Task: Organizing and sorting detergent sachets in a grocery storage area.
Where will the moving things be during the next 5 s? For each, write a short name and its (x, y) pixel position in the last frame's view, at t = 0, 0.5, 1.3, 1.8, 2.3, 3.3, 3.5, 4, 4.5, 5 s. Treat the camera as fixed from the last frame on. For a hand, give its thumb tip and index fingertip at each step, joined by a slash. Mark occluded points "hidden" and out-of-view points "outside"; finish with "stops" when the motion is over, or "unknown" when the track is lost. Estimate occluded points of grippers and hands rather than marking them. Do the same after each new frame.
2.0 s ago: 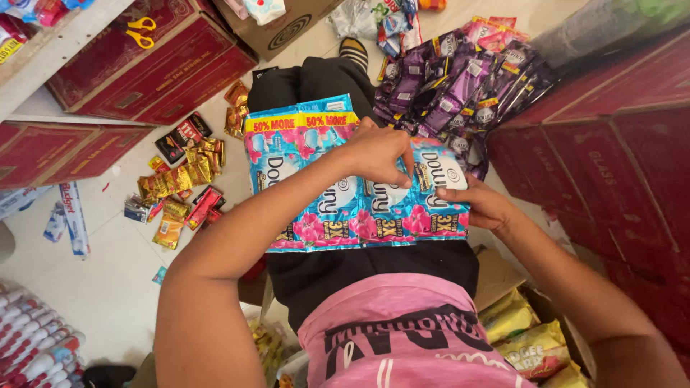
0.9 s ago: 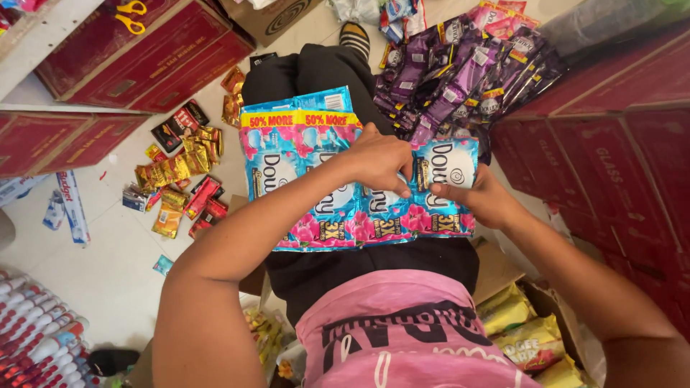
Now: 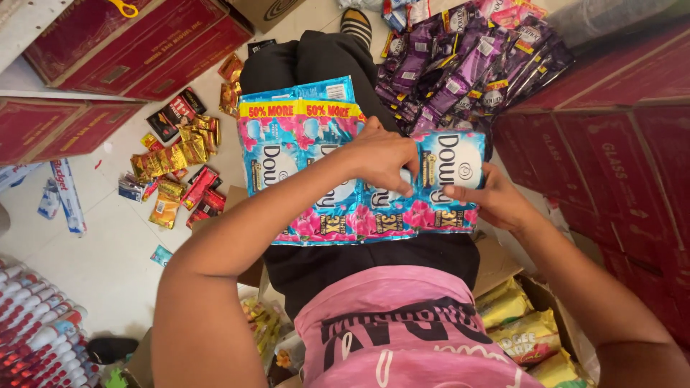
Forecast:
blue and pink Downy sachet strip: (323, 170) (324, 166) (321, 173) (323, 172) (326, 172) (333, 165) (337, 163) (335, 164) (326, 163) (328, 161)
single blue and pink Downy sachet: (448, 179) (441, 175) (447, 183) (441, 181) (449, 180) (456, 180) (462, 182) (467, 185) (455, 179) (457, 181)
left hand: (404, 198)/(410, 185) (403, 197)/(394, 183) (417, 200)/(412, 191) (409, 201)/(409, 186) (414, 206)/(406, 191) (413, 203)/(413, 180) (414, 201)/(418, 179) (418, 199)/(423, 178) (422, 216)/(415, 192) (426, 216)/(419, 205)
right hand: (449, 191)/(443, 168) (414, 195)/(421, 166) (432, 189)/(436, 167) (436, 196)/(431, 174) (426, 191)/(433, 167) (450, 201)/(444, 179) (457, 198)/(451, 176) (466, 197)/(459, 183) (438, 211)/(433, 178) (439, 205)/(439, 177)

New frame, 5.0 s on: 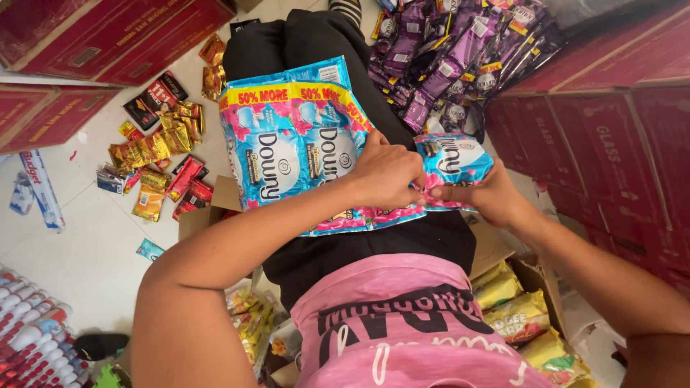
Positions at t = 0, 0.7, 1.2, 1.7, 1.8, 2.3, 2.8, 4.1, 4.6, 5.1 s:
blue and pink Downy sachet strip: (319, 153) (318, 152) (318, 154) (319, 154) (319, 154) (321, 170) stops
single blue and pink Downy sachet: (453, 168) (450, 168) (453, 170) (463, 170) (465, 172) (496, 160) (460, 56) hidden hidden outside
left hand: (421, 205)/(414, 194) (412, 223)/(404, 203) (415, 220)/(413, 203) (418, 217)/(415, 199) (419, 216)/(417, 200) (460, 123)/(458, 151) (452, 39)/outside unknown
right hand: (434, 194)/(434, 165) (440, 208)/(434, 188) (443, 203)/(437, 184) (457, 204)/(454, 192) (460, 202)/(458, 193) (496, 207)/(492, 184) (469, 133)/(460, 118) unknown

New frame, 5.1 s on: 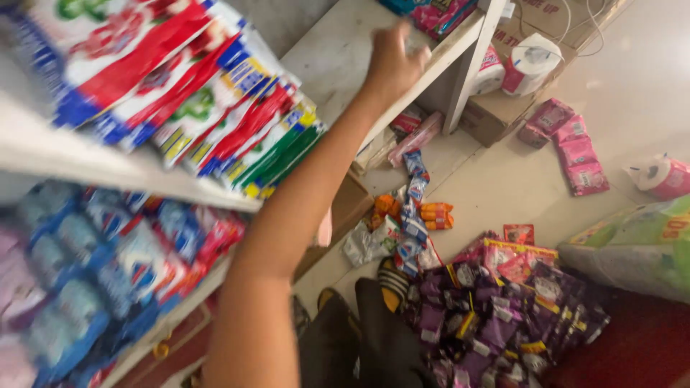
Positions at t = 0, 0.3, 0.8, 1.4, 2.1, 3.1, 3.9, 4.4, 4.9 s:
left hand: (424, 58)/(411, 32) (327, 295)/(328, 278) outside outside outside/(335, 361) (376, 376)/(373, 374) (388, 382)/(377, 367) outside/(383, 387) outside/(406, 362)
right hand: (506, 359)/(497, 346) (494, 347)/(484, 335) outside outside/(460, 381) (392, 342)/(384, 321) (392, 355)/(395, 355) (400, 384)/(403, 372) outside/(408, 387) outside/(411, 379)

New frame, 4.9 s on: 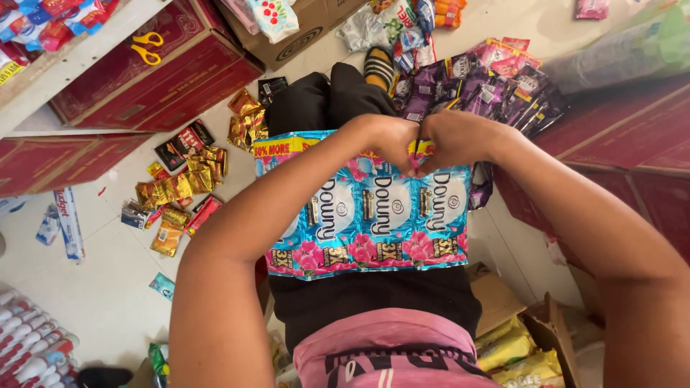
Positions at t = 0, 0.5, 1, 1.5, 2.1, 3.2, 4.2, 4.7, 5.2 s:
blue and pink Downy sachet strip: (364, 203) (359, 201) (356, 200) (358, 198) (356, 191) (348, 190) (346, 196) (350, 196) (355, 194)
left hand: (409, 177)/(427, 152) (409, 171)/(403, 159) (399, 181)/(400, 156) (403, 173)/(402, 154) (406, 127)/(399, 95) (401, 120)/(388, 90) (394, 197)/(404, 185) (390, 202)/(392, 191) (392, 202)/(392, 188)
right hand: (422, 179)/(434, 152) (418, 170)/(422, 152) (419, 179)/(412, 159) (420, 172)/(422, 162) (443, 134)/(426, 153) (454, 162)/(439, 172) (435, 195)/(462, 118) (412, 221)/(399, 189) (404, 202)/(407, 187)

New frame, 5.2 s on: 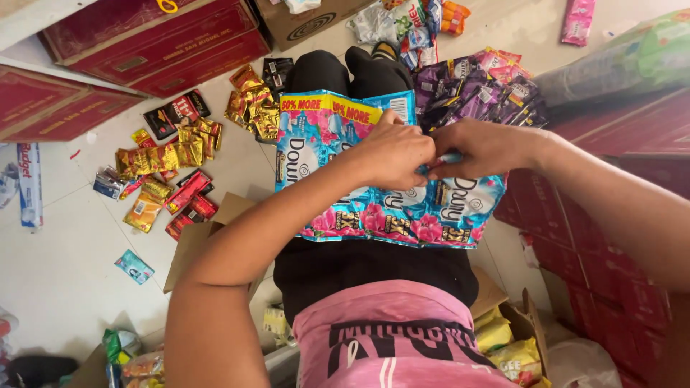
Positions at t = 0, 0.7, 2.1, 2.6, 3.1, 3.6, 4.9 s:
blue and pink Downy sachet strip: (384, 172) (375, 176) (370, 181) (367, 177) (368, 182) (365, 177) (363, 171)
left hand: (419, 183)/(419, 170) (424, 178)/(424, 166) (410, 197)/(409, 178) (414, 195)/(413, 179) (409, 210)/(409, 190) (413, 201)/(415, 198) (419, 199)/(416, 193)
right hand: (434, 181)/(435, 169) (441, 182)/(440, 172) (431, 199)/(435, 187) (435, 196)/(435, 189) (429, 214)/(437, 196) (436, 209)/(436, 201) (437, 204)/(439, 193)

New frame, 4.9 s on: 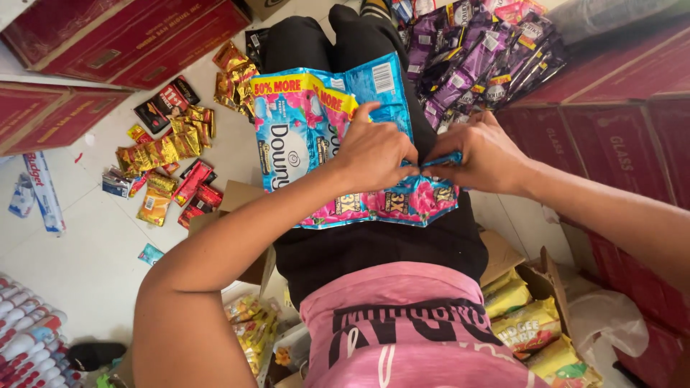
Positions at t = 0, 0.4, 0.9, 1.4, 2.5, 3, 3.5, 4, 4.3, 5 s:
blue and pink Downy sachet strip: (349, 153) (350, 157) (349, 154) (349, 150) (366, 136) (362, 135) (368, 135) (374, 135) (367, 142) (368, 143)
left hand: (413, 176)/(409, 171) (410, 192)/(399, 175) (416, 189)/(412, 183) (412, 185)/(410, 178) (440, 167)/(429, 116) (438, 170)/(430, 119) (438, 172)/(435, 122) (439, 170)/(435, 128) (427, 185)/(432, 161) (433, 176)/(425, 169)
right hand: (433, 179)/(434, 167) (427, 196)/(426, 177) (431, 190)/(433, 174) (460, 155)/(453, 118) (476, 123)/(464, 148) (480, 125)/(475, 157) (477, 133)/(462, 139) (455, 158)/(459, 144) (450, 171)/(453, 155) (453, 168)/(455, 149)

